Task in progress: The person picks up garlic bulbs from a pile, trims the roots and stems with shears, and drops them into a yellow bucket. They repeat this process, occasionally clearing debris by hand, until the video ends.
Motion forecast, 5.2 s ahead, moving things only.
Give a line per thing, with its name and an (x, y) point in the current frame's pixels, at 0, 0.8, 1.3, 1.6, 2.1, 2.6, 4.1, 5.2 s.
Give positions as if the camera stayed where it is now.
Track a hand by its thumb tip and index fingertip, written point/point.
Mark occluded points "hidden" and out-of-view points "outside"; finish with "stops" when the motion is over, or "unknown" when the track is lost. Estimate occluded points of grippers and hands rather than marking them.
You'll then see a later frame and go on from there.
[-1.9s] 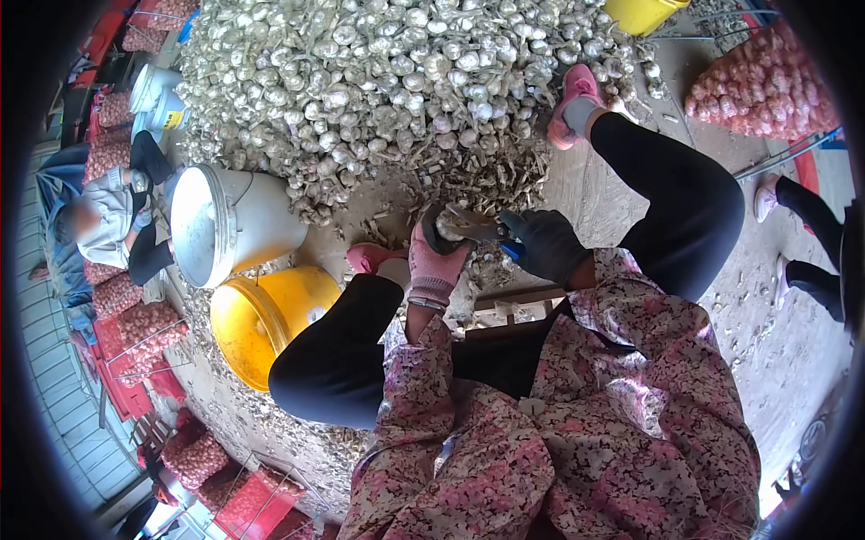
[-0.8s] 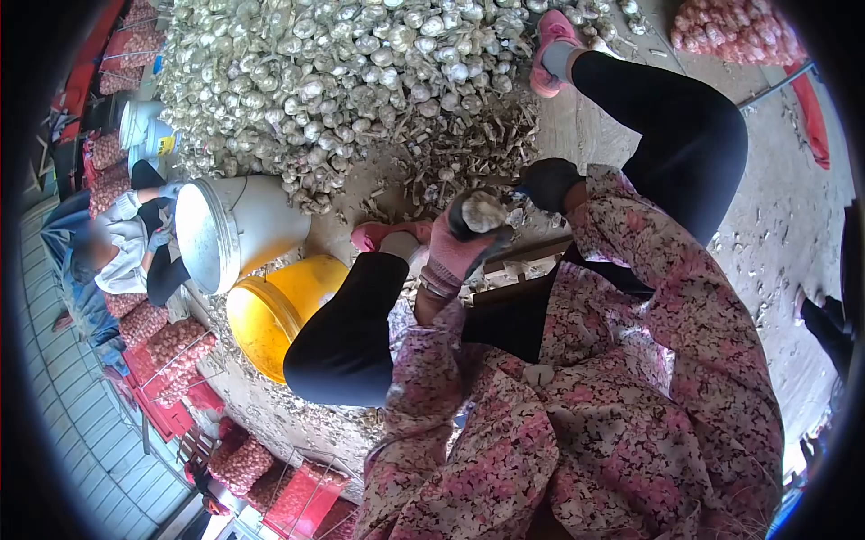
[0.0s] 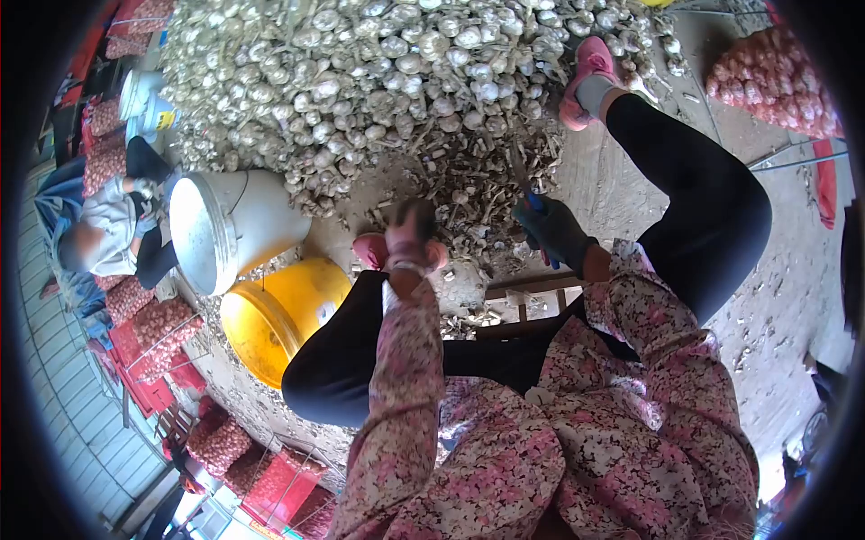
blue-handled shears: (528, 193) (495, 232) (509, 247) (515, 234) hidden hidden (521, 242) (504, 224)
garlic bulb: hidden (458, 218) (471, 233) (473, 232) hidden hidden (469, 246) (463, 209)
left hand: (426, 211)/(415, 200) (468, 225)/(454, 205) (483, 239)/(468, 223) (486, 242)/(475, 228) (481, 242)/(478, 227) (483, 224)/(474, 204) (491, 251)/(479, 230) (443, 202)/(452, 205)
right hand: (514, 209)/(519, 217) (514, 245)/(513, 204) (522, 260)/(525, 237) (530, 243)/(536, 233) (513, 240)/(515, 235) (530, 262)/(539, 255) (526, 248)/(534, 237) (494, 243)/(496, 255)

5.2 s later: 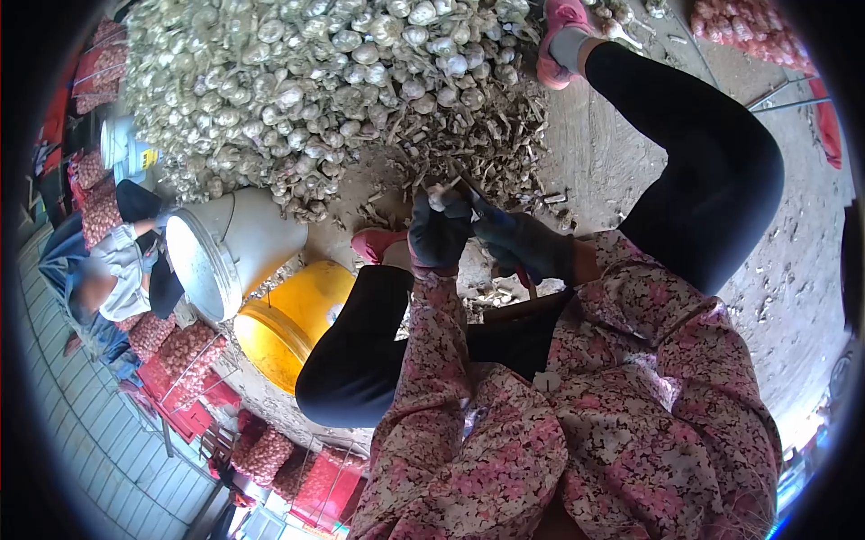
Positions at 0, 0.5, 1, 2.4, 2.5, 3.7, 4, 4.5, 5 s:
blue-handled shears: (487, 207) (473, 183) (490, 168) (514, 201) (507, 201) (486, 248) (468, 246) (463, 222) (449, 209)
garlic bulb: (441, 198) (435, 171) hidden hidden hidden hidden hidden hidden hidden
garlic bulb: hidden hidden hidden (462, 232) (447, 227) (428, 235) (413, 241) (383, 261) hidden
left hand: (419, 195)/(428, 197) (414, 165)/(423, 163) (400, 97)/(391, 93) (483, 247)/(466, 212) (469, 244)/(452, 209) (417, 235)/(434, 231) (408, 245)/(418, 238) (360, 268)/(371, 249) (286, 227)/(290, 200)
right hand: (479, 229)/(484, 240) (468, 201)/(477, 213) (468, 180)/(470, 189) (521, 208)/(524, 199) (508, 208)/(513, 197) (485, 275)/(490, 248) (470, 275)/(485, 277) (463, 245)/(463, 252) (446, 225)/(453, 239)

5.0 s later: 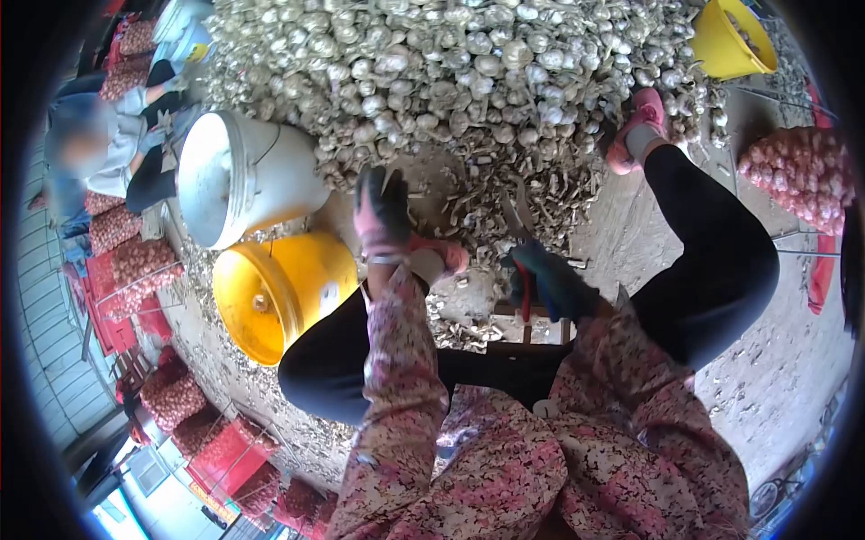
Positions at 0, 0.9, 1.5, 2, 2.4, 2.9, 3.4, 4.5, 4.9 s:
blue-handled shears: (522, 238) (525, 217) (531, 254) (527, 266) (550, 269) (554, 235) (493, 265) (530, 225) (449, 147)
garlic bulb: hidden (446, 163) (496, 237) (489, 250) (503, 271) (456, 248) hidden (452, 238) hidden
left hand: (351, 183)/(366, 158) (440, 168)/(444, 153) (511, 250)/(496, 225) (507, 263)/(487, 242) (513, 279)/(505, 257) (475, 244)/(481, 241) (447, 242)/(466, 240) (439, 226)/(456, 225) (328, 253)/(314, 245)
right hand: (518, 250)/(510, 265) (523, 238)/(540, 206) (546, 271)/(554, 234) (550, 282)/(551, 268) (562, 271)/(568, 259) (532, 263)/(528, 260) (484, 289)/(483, 253) (520, 239)/(526, 236) (444, 156)/(453, 154)

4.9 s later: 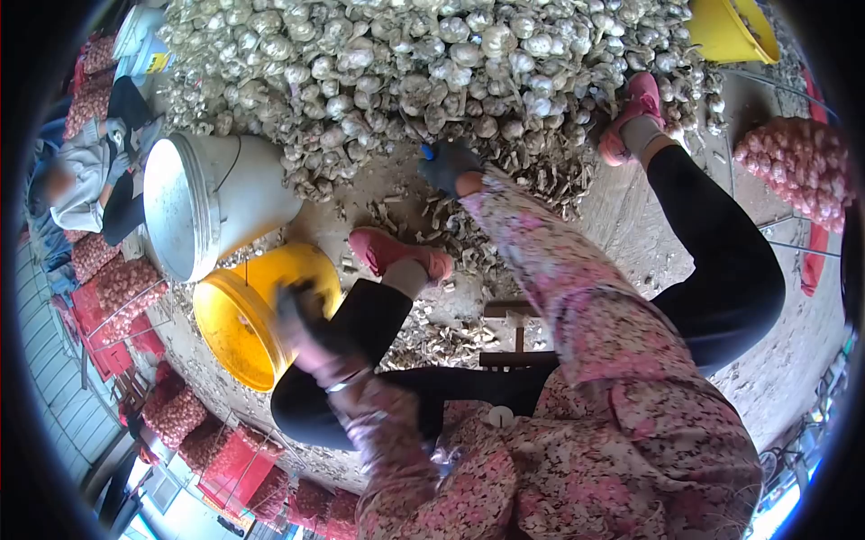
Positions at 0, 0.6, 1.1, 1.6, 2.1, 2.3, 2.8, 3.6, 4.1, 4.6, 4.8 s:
blue-handled shears: (426, 147) (741, 31) (650, 196) (578, 187) (532, 238) (533, 252) (537, 287) (519, 301) (516, 299) (517, 301) (535, 276)
garlic bulb: hidden hidden hidden hidden (480, 208) (483, 225) (482, 252) (469, 267) (474, 272) (480, 280) (519, 300)
left hand: (302, 293)/(287, 283) (358, 262)/(339, 240) (460, 164)/(457, 157) (497, 123)/(464, 132) (502, 215)/(488, 198) (495, 236)/(483, 219) (489, 266)/(482, 243) (480, 279)/(471, 257) (489, 286)/(460, 262) (499, 293)/(467, 270) (535, 317)/(518, 283)
right hand: (421, 158)/(431, 154) (737, 25)/(731, 25) (658, 195)/(631, 201) (566, 221)/(575, 194) (547, 267)/(563, 214) (546, 284)/(556, 243) (532, 312)/(541, 273) (529, 321)/(538, 274) (524, 324)/(533, 275) (529, 319)/(529, 291) (541, 284)/(547, 277)

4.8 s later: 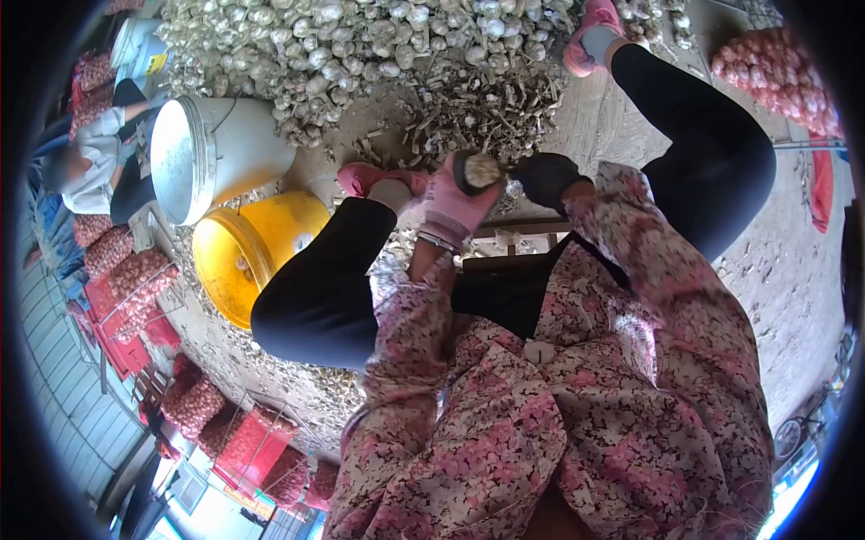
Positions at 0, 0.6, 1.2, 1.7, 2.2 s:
blue-handled shears: (511, 174) (467, 162) (457, 179) (468, 151) (463, 113)
garlic bulb: (481, 170) (425, 161) (416, 187) (284, 219) hidden
left hand: (500, 186)/(477, 154) (445, 172)/(428, 144) (440, 202)/(431, 171) (290, 228)/(283, 212) (325, 60)/(319, 59)
right hand: (518, 180)/(524, 175) (492, 180)/(473, 128) (484, 188)/(468, 157) (489, 174)/(499, 152) (469, 139)/(482, 115)

